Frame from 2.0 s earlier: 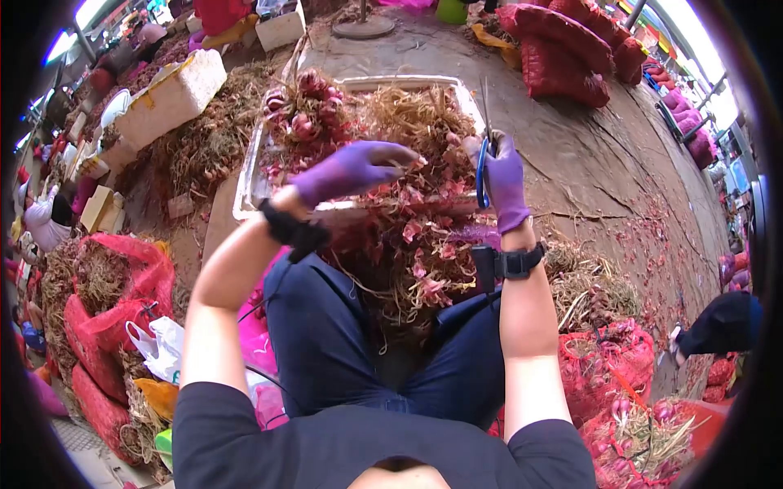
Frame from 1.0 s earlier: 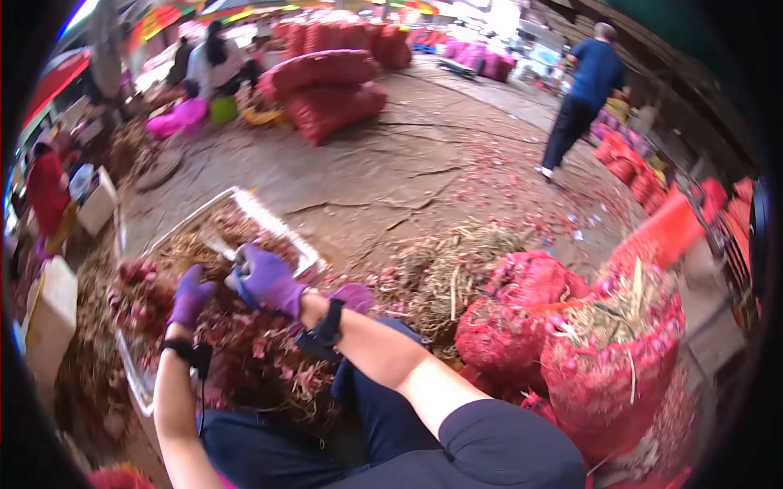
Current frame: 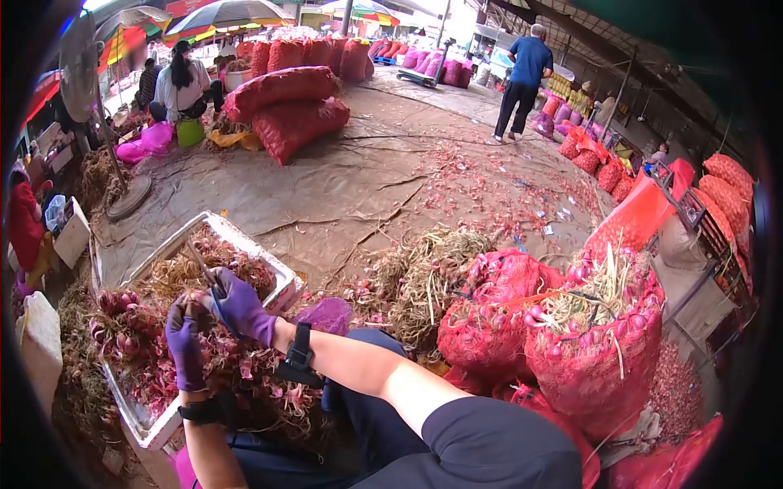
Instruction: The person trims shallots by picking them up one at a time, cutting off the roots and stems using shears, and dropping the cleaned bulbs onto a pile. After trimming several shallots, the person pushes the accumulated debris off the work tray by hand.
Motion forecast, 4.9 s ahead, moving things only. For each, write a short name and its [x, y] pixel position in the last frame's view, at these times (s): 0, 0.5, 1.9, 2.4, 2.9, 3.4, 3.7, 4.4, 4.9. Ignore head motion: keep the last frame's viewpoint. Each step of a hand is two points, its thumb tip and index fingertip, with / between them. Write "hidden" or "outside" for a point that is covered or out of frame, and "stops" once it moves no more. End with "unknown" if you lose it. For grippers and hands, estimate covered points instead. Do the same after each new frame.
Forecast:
blue-handled shears: [209, 278] [213, 284] [210, 282] [225, 278] [223, 269] [221, 273] [219, 278] [216, 285] [225, 270]
red shallot: [196, 301] [201, 304] [190, 314] [198, 298] [198, 300] [194, 308] [198, 308] [205, 318] [205, 304]
left hand: [192, 305]/[192, 291] [191, 309]/[196, 309] [193, 326]/[195, 318] [191, 304]/[196, 296] [167, 307]/[176, 298] [191, 313]/[193, 306] [191, 317]/[193, 310] [192, 317]/[194, 313] [187, 306]/[180, 287]
right hand: [204, 297]/[206, 282] [201, 307]/[204, 288] [202, 315]/[201, 293] [211, 296]/[212, 276] [211, 299]/[209, 281] [210, 304]/[209, 282] [210, 306]/[209, 283] [213, 309]/[208, 288] [217, 298]/[215, 277]

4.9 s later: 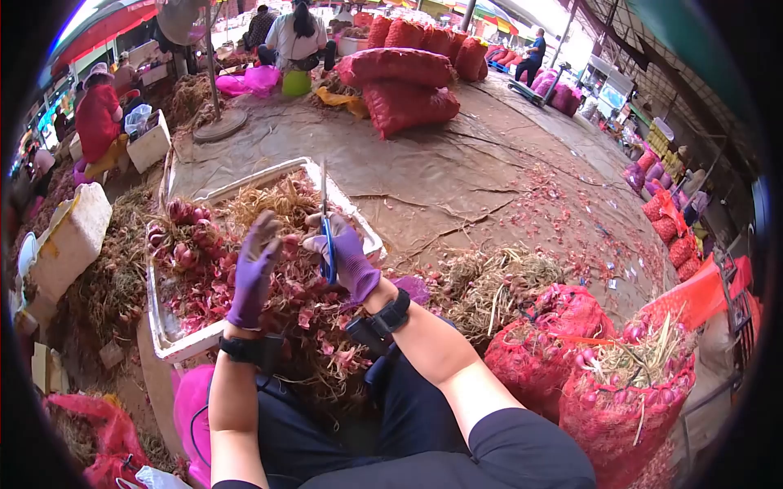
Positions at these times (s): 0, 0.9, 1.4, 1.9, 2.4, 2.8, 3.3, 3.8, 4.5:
blue-handled shears: [325, 216] [287, 255] [288, 256] [301, 238] [306, 233] [316, 223] [310, 227] [324, 217] [321, 214]
red shallot: [292, 242] [234, 233] [254, 238] [257, 240] [283, 251] [284, 243] [283, 243] [286, 240] [284, 235]
left hand: [274, 238]/[270, 219] [224, 233]/[233, 226] [247, 236]/[260, 234] [248, 239]/[258, 233] [282, 245]/[289, 243] [283, 246]/[290, 240] [279, 249]/[281, 232] [283, 247]/[284, 227] [273, 239]/[281, 234]
right hand: [308, 241]/[311, 220] [272, 287]/[294, 253] [273, 274]/[295, 254] [282, 258]/[301, 247] [290, 245]/[298, 231] [298, 239]/[305, 220] [292, 240]/[294, 230] [304, 237]/[309, 218] [298, 238]/[305, 215]

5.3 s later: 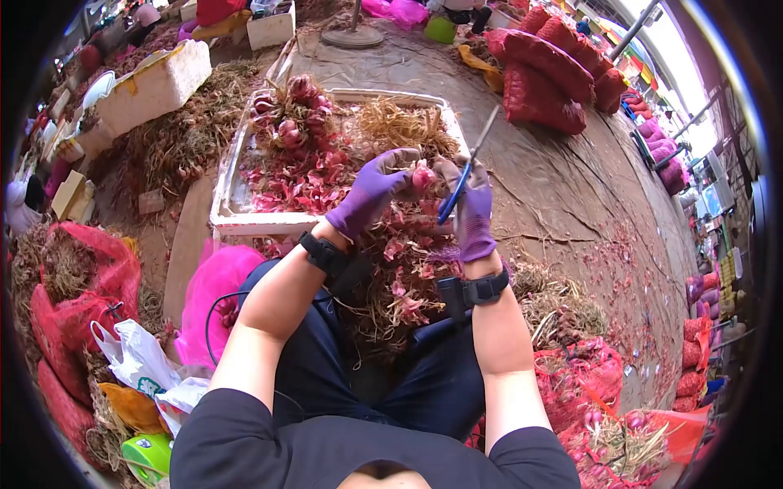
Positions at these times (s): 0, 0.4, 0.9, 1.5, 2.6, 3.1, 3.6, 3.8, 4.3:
blue-handled shears: [470, 161] [467, 162] [479, 157] [459, 167] [484, 161] [458, 163] [472, 164] [460, 164] [439, 176]
left hand: [416, 171]/[422, 157] [428, 174]/[433, 161] [416, 169]/[437, 160] [429, 175]/[437, 167] [428, 194]/[439, 184] [422, 175]/[430, 172] [417, 161]/[424, 161] [423, 175]/[422, 157] [424, 192]/[433, 161]
right hand: [444, 167]/[454, 160] [443, 168]/[452, 159] [454, 165]/[460, 150] [441, 173]/[449, 160] [456, 164]/[467, 153] [434, 176]/[444, 161] [442, 172]/[453, 160] [432, 171]/[445, 160] [427, 178]/[437, 167]

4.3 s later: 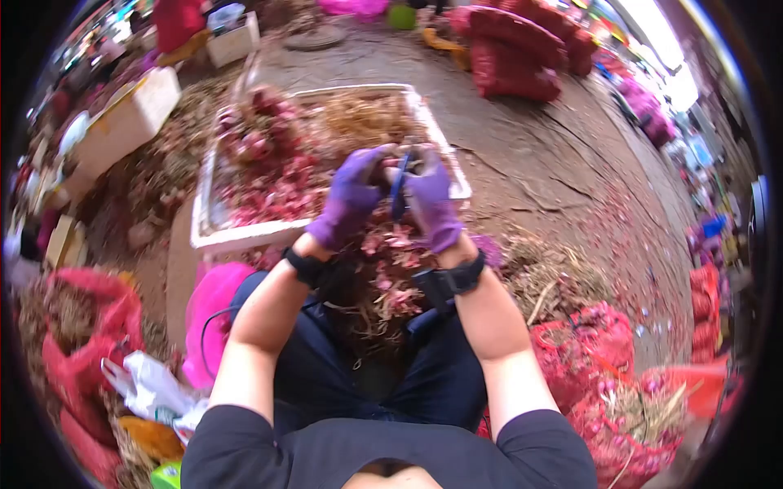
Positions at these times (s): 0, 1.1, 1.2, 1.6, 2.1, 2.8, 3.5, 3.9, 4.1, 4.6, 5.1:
blue-handled shears: [404, 163] [436, 147] [425, 153] [385, 178] [397, 160] [421, 146] [430, 145] [431, 144] [434, 151] [417, 144] [422, 150]
red shallot: [390, 165] [359, 144] [346, 137] [330, 134] [342, 143] [376, 154] [391, 170] [388, 164] [397, 162] [368, 153] [384, 166]
left hand: [390, 181]/[394, 148] [365, 150]/[369, 137] [351, 144]/[357, 136] [326, 136]/[336, 130] [335, 138]/[347, 140] [377, 166]/[384, 147] [380, 165]/[393, 151] [366, 158]/[377, 142] [371, 158]/[382, 137] [374, 159]/[382, 149] [393, 177]/[397, 152]
right hand: [391, 167]/[400, 153] [417, 154]/[434, 151] [401, 165]/[414, 162] [365, 189]/[376, 184] [373, 177]/[384, 176] [391, 157]/[404, 146] [403, 157]/[411, 144] [408, 152]/[415, 144] [411, 151]/[409, 145] [392, 158]/[405, 142] [399, 161]/[407, 144]

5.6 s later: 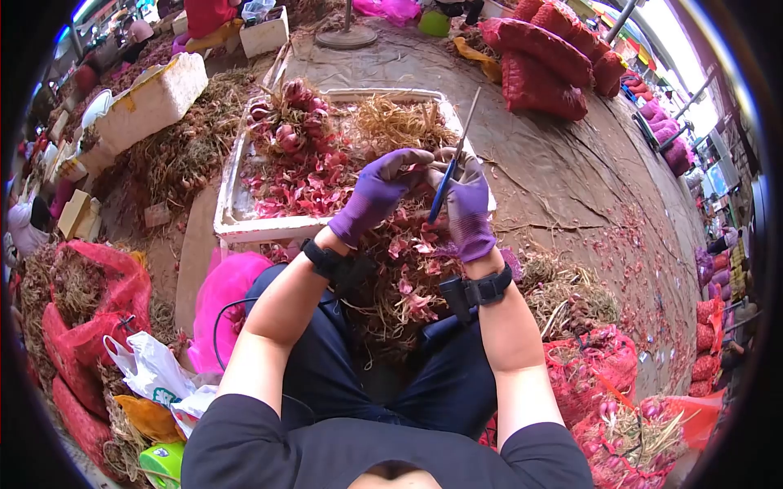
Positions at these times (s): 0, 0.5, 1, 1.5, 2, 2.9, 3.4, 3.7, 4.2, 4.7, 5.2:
blue-handled shears: [456, 155] [460, 154] [457, 160] [449, 155] [451, 154] [421, 178] [445, 159] [443, 162] [447, 162] [465, 152] [467, 155]
red shallot: [421, 169] [419, 165] [419, 169] [415, 171] [414, 162] [390, 148] [417, 159] [419, 166] [420, 177] [425, 175] [428, 174]
left hand: [420, 173]/[431, 159] [408, 177]/[412, 171] [409, 158]/[421, 157] [408, 151]/[419, 152] [407, 159]/[415, 148] [382, 155]/[394, 139] [411, 161]/[420, 153] [420, 168]/[428, 162] [428, 194]/[442, 159] [424, 193]/[433, 150] [425, 179]/[434, 162]
right hand: [429, 170]/[441, 151] [438, 167]/[450, 150] [434, 171]/[446, 154] [429, 169]/[441, 148] [433, 170]/[443, 156] [400, 191]/[422, 179] [425, 170]/[440, 155] [435, 170]/[446, 157] [430, 173]/[439, 157] [439, 165]/[448, 152] [441, 168]/[448, 151]

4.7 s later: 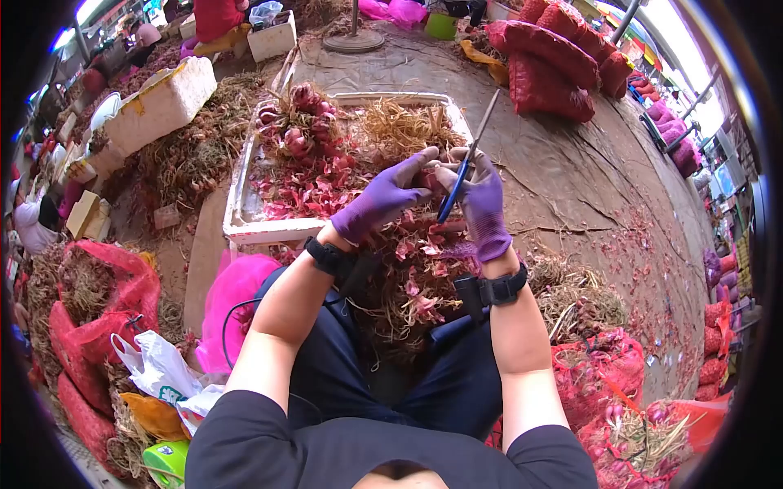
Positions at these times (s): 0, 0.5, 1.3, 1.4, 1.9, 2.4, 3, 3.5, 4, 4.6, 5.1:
blue-handled shears: [470, 154] [472, 157] [454, 155] [455, 157] [468, 156] [464, 158] [455, 159] [476, 166] [457, 159] [479, 160] [458, 161]
red shallot: [431, 177] [434, 176] [426, 172] [427, 174] [424, 166] [425, 163] [428, 170] [433, 175] [433, 173] [427, 162] [425, 171]
left hand: [429, 195]/[439, 152] [430, 181]/[439, 164] [412, 169]/[419, 171] [412, 171]/[419, 170] [380, 140]/[386, 133] [425, 170]/[432, 158] [427, 181]/[435, 165] [422, 179]/[436, 158] [428, 182]/[438, 161] [415, 169]/[434, 153] [411, 170]/[423, 155]
right hand: [445, 168]/[454, 154] [446, 170]/[453, 154] [419, 182]/[441, 157] [420, 183]/[442, 155] [432, 177]/[447, 147] [439, 175]/[453, 149] [441, 174]/[445, 154] [456, 173]/[456, 163] [437, 179]/[447, 161] [456, 170]/[463, 162] [432, 175]/[444, 154]

